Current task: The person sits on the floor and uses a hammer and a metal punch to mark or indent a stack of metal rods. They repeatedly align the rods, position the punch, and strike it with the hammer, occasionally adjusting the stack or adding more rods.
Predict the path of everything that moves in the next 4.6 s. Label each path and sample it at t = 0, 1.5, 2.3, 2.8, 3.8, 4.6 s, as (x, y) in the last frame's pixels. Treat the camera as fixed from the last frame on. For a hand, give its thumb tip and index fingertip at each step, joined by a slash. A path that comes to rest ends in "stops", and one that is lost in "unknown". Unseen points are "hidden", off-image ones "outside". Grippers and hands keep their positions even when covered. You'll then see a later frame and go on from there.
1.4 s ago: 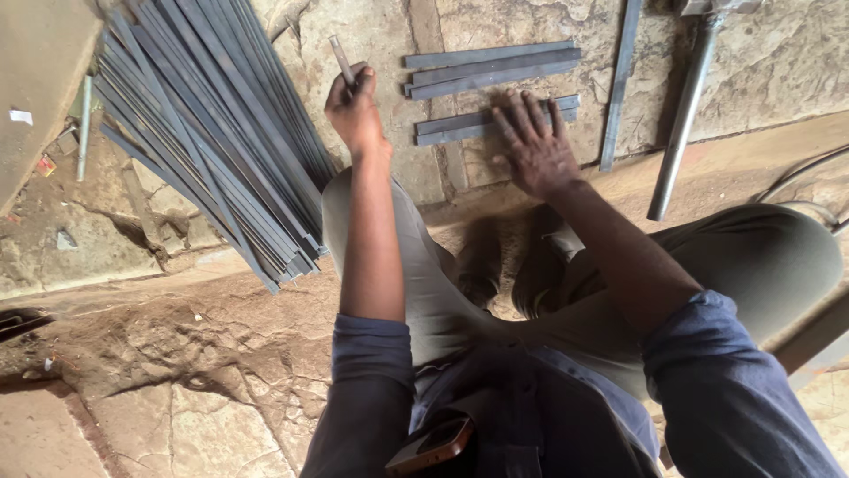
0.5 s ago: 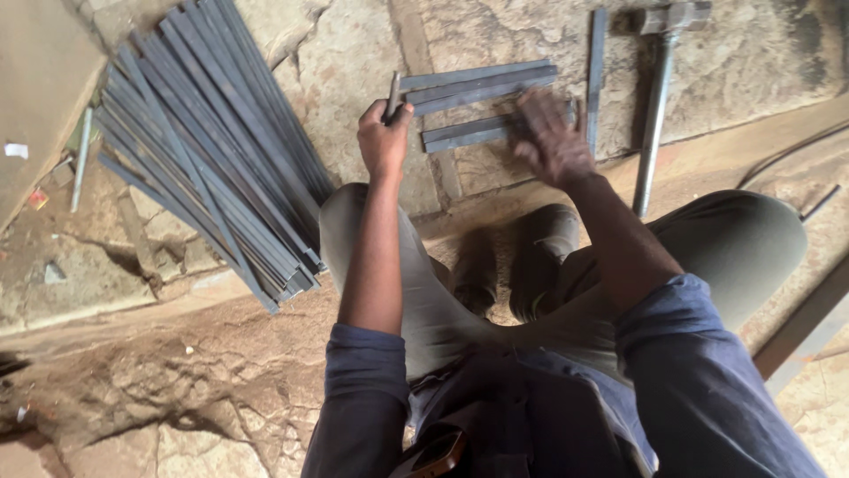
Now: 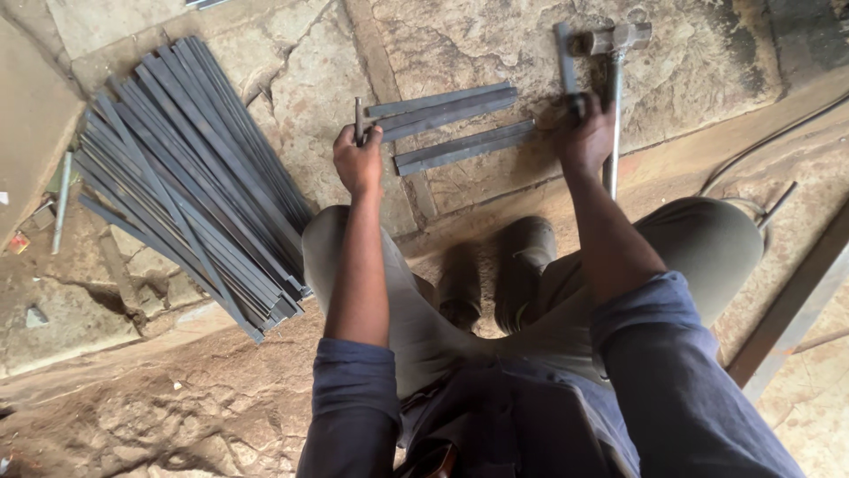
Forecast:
metal punch: (358, 121) (372, 123) (369, 127) (363, 122) (375, 116) (355, 124)
right hand: (575, 108)/(581, 98) (475, 122)/(465, 89) (477, 137)/(474, 119) (478, 107)/(473, 113) (457, 124)/(459, 86) (446, 168)/(437, 114)

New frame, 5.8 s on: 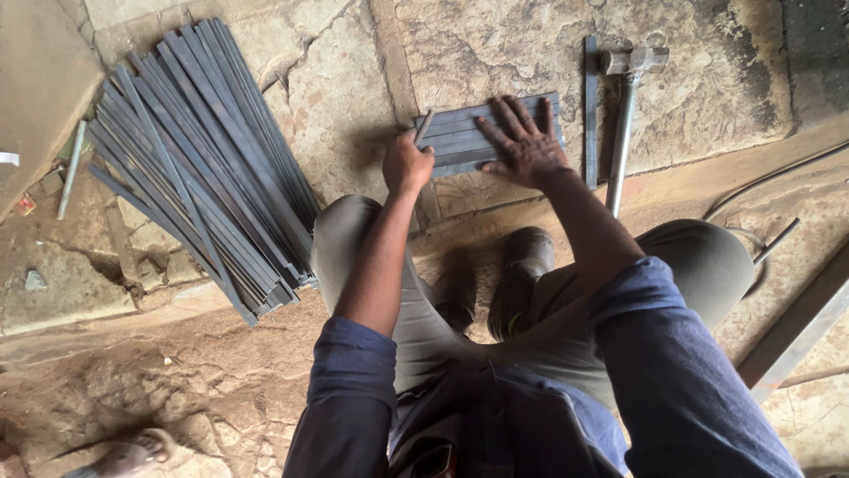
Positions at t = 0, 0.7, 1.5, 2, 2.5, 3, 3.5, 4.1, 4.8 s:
metal punch: (423, 129) (395, 108) (416, 112) (419, 114) (418, 113) (378, 112) (382, 113) (392, 100) (393, 100)
steel-handled hammer: (624, 135) (624, 135) (624, 135) (624, 135) (624, 135) (624, 135) (624, 135) (626, 110) (509, 243)
single flat metal strip: (590, 110) (587, 99) (578, 103) (575, 103) (573, 105) (638, 59) (685, 45) (665, 62) (665, 62)
set of short flat metal strips: (488, 135) (502, 131) stops
left hand: (431, 147)/(419, 133) (407, 119)/(404, 115) (425, 126)/(426, 125) (428, 129)/(427, 123) (427, 128)/(429, 128) (388, 111)/(393, 112) (397, 110)/(371, 105) (404, 95)/(383, 91) (407, 100)/(397, 92)
right hand: (478, 167)/(476, 113) (567, 107)/(596, 81) (585, 135)/(605, 110) (580, 125)/(577, 111) (583, 132)/(578, 110) (634, 78)/(636, 75) (677, 73)/(682, 71) (651, 77)/(649, 87) (482, 221)/(483, 227)

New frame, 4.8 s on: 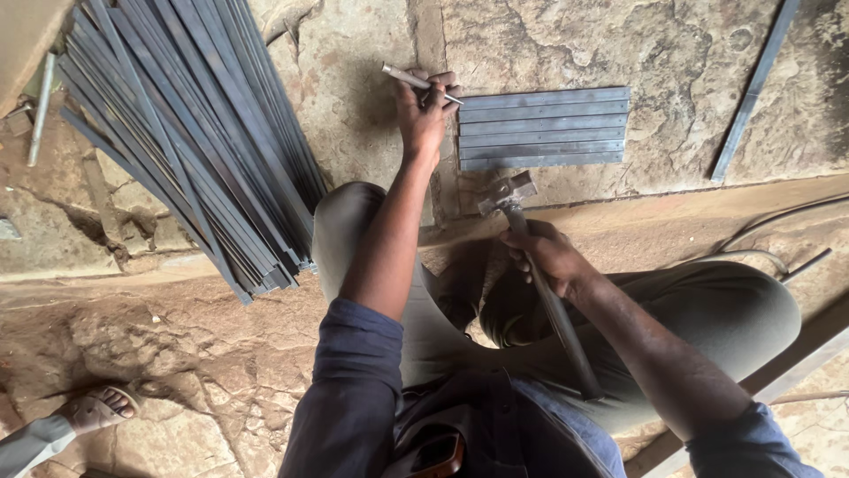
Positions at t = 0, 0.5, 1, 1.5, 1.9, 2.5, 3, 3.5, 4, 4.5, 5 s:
metal punch: (422, 84) (421, 87) (423, 85) (438, 83) (465, 90) (476, 102) (405, 84) (421, 89) (424, 90) (424, 90) (448, 89)
steel-handled hammer: (541, 279) (538, 283) (539, 282) (538, 288) (562, 268) (565, 179) (531, 285) (525, 266) (525, 267) (525, 267) (538, 271)
left hand: (438, 86)/(427, 75) (438, 87)/(427, 77) (439, 86)/(429, 76) (458, 86)/(449, 76) (468, 95)/(471, 75) (480, 102)/(482, 86) (421, 79)/(407, 73) (439, 90)/(427, 85) (441, 93)/(431, 82) (443, 93)/(432, 84) (463, 99)/(459, 92)
right hand: (508, 237)/(507, 242) (502, 236)/(505, 241) (501, 236)/(504, 243) (500, 239)/(504, 247) (536, 213)/(536, 222) (527, 126)/(541, 110) (502, 243)/(516, 244) (500, 228)/(514, 233) (497, 231)/(512, 237) (495, 232)/(511, 236) (526, 217)/(524, 223)

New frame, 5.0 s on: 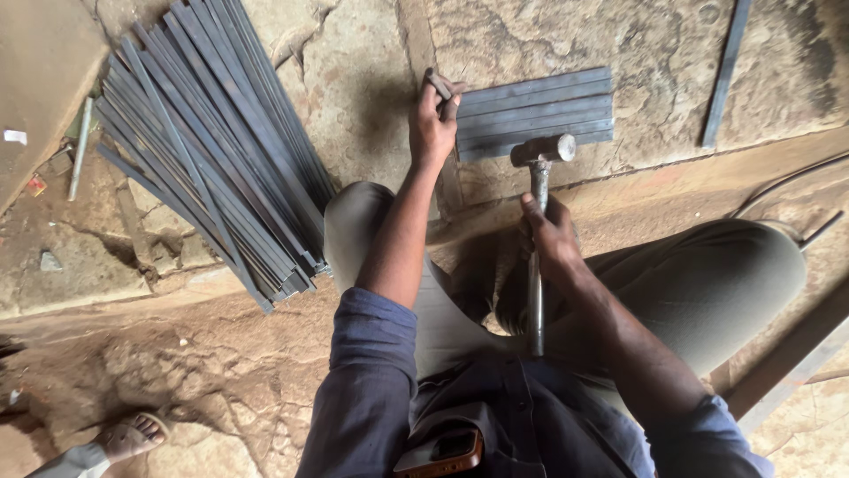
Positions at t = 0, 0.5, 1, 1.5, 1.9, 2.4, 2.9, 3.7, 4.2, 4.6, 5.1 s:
metal punch: (440, 88) (462, 103) (432, 87) (421, 94) (421, 96) (421, 99) (432, 101) (457, 107) (379, 107) (409, 113) (415, 110)
steel-handled hammer: (537, 242) (689, 141) (545, 241) (541, 235) (539, 236) (540, 238) (541, 240) (543, 141) (550, 251) (541, 239) (540, 236)
left hand: (455, 96)/(450, 90) (468, 104)/(471, 89) (451, 88)/(445, 86) (439, 95)/(430, 89) (438, 97)/(428, 90) (438, 100)/(427, 91) (451, 106)/(443, 98) (465, 106)/(459, 97) (395, 98)/(381, 97) (424, 109)/(412, 105) (429, 109)/(421, 104)
right hand: (524, 198)/(524, 207) (579, 147)/(572, 121) (517, 220)/(526, 235) (522, 210)/(531, 225) (519, 209)/(529, 224) (522, 211)/(528, 224) (523, 213)/(533, 226) (515, 125)/(531, 163) (560, 203)/(544, 234) (553, 192)/(536, 226) (554, 192)/(536, 226)

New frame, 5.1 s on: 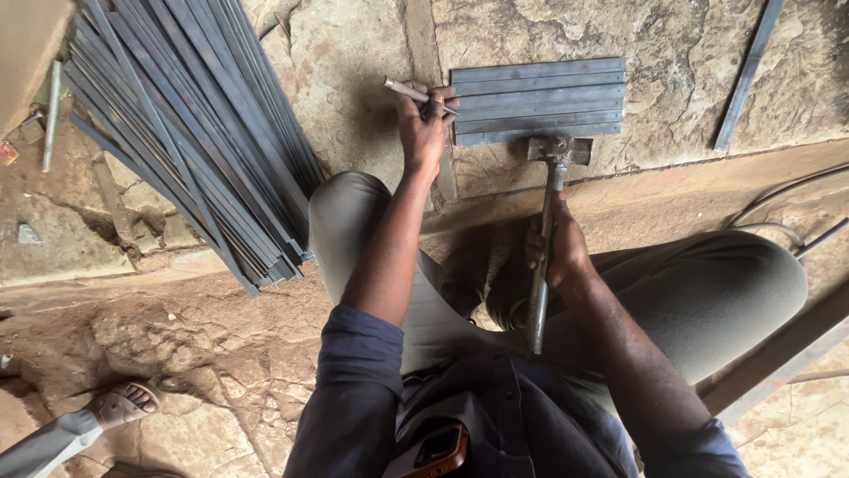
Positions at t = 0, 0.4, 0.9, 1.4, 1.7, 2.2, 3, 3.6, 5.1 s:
metal punch: (419, 97) (420, 97) (422, 96) (443, 89) (470, 105) (462, 116) (416, 100) (422, 95) (471, 114)
steel-handled hammer: (547, 239) (548, 241) (549, 242) (549, 242) (624, 222) (549, 176) (541, 233) (541, 234) (736, 199)
left hand: (435, 96)/(426, 90) (436, 97)/(425, 90) (437, 97)/(428, 86) (459, 100)/(455, 88) (473, 104)/(477, 94) (465, 110)/(477, 104) (432, 95)/(427, 89) (440, 95)/(430, 88) (473, 111)/(481, 98)
right hand: (564, 194)/(543, 228) (566, 194)/(545, 228) (568, 194)/(546, 229) (565, 196)/(543, 230) (650, 232)/(606, 229) (520, 158)/(528, 168) (528, 196)/(533, 217) (529, 196)/(533, 220) (610, 142)/(605, 106)

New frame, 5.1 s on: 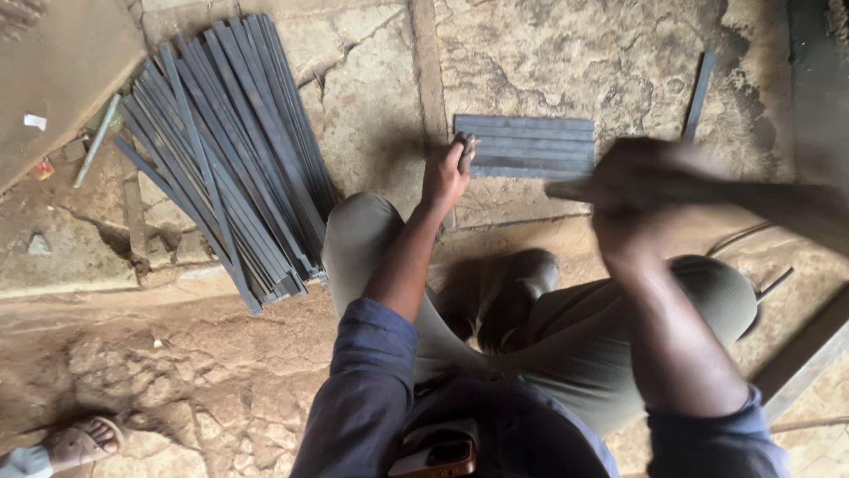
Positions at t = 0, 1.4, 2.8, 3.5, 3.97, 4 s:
metal punch: (467, 153) (429, 137) (456, 146) (426, 134) (397, 128) (396, 127)
steel-handled hammer: (677, 190) (526, 252) (628, 181) (521, 254) (494, 261) (495, 261)
left hand: (469, 150)/(476, 140) (446, 140)/(437, 137) (465, 145)/(464, 141) (440, 136)/(435, 133) (405, 140)/(394, 126) (405, 140)/(393, 125)
right hand: (583, 150)/(577, 127) (512, 225)/(518, 241) (633, 213)/(578, 218) (502, 235)/(505, 249) (471, 248)/(478, 248) (471, 247)/(479, 246)

